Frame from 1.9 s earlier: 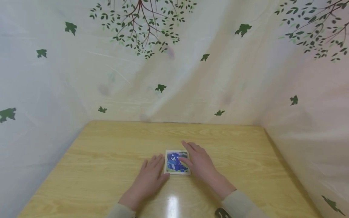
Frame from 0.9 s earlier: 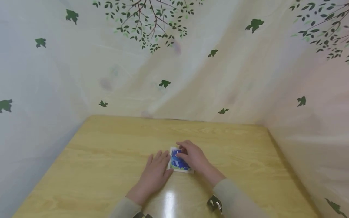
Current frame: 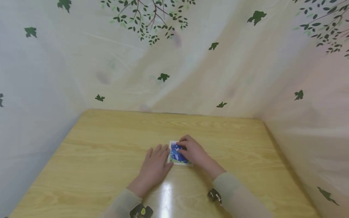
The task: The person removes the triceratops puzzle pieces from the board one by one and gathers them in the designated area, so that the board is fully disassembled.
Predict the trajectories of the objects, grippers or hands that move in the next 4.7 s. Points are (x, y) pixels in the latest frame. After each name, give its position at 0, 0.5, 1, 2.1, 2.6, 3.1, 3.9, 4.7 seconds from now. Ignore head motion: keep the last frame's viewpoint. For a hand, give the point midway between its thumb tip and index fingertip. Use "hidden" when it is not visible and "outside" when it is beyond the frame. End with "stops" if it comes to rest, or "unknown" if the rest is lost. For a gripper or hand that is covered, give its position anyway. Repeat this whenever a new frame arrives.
blue and white corner puzzle piece: (174, 147) (174, 147) (175, 147) (176, 145) (176, 145) (181, 138) (202, 137) (204, 141)
right hand: (178, 147) (177, 147) (177, 147) (178, 145) (179, 142) (184, 137) (205, 134) (205, 138)

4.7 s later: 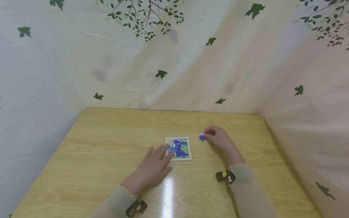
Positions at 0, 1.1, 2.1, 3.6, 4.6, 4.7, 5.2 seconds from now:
dark blue edge puzzle piece: (178, 142) (178, 142) (178, 142) (177, 141) (190, 130) (194, 130) (206, 132)
right hand: (204, 135) (204, 130) (174, 140) (174, 142) (192, 129) (196, 128) (207, 131)

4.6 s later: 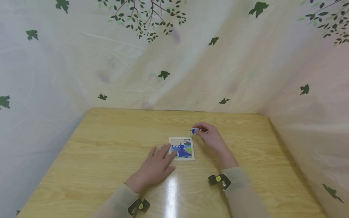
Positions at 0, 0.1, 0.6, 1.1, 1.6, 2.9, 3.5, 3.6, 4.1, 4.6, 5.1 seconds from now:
dark blue edge puzzle piece: (194, 131) (197, 131) (209, 133) (212, 137) (213, 138) stops
right hand: (195, 129) (199, 129) (211, 131) (214, 134) (214, 136) (214, 136) (214, 137) (214, 138) (215, 132) (194, 135) (190, 140)

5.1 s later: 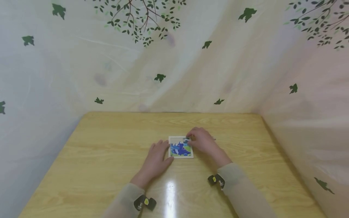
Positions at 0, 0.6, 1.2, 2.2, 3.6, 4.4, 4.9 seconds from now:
teal and white corner puzzle piece: (186, 140) (187, 141) (188, 140) (188, 138) (221, 137) (220, 139) (220, 140)
right hand: (188, 141) (188, 142) (188, 141) (188, 137) (222, 135) (219, 137) (220, 138)

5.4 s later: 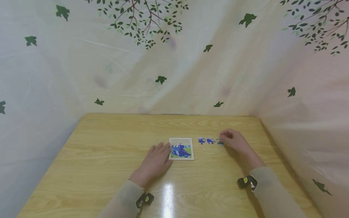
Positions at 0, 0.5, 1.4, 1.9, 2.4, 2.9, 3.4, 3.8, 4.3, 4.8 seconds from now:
light blue edge puzzle piece: (174, 148) (174, 148) (174, 148) (175, 148) (175, 149) (175, 148) (175, 148) (176, 144) (193, 144) (206, 145)
left hand: (173, 153) (173, 153) (172, 153) (173, 153) (172, 161) stops
right hand: (220, 135) (209, 133) (178, 143) (176, 147) (177, 148) (176, 148) (177, 147) (179, 142) (196, 141) (209, 143)

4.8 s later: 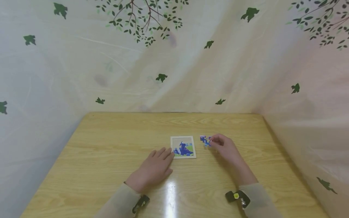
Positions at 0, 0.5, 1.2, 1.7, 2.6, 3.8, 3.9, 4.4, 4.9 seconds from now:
right hand: (210, 141) (206, 146) (206, 146) (207, 146) (204, 137) (183, 146) stops

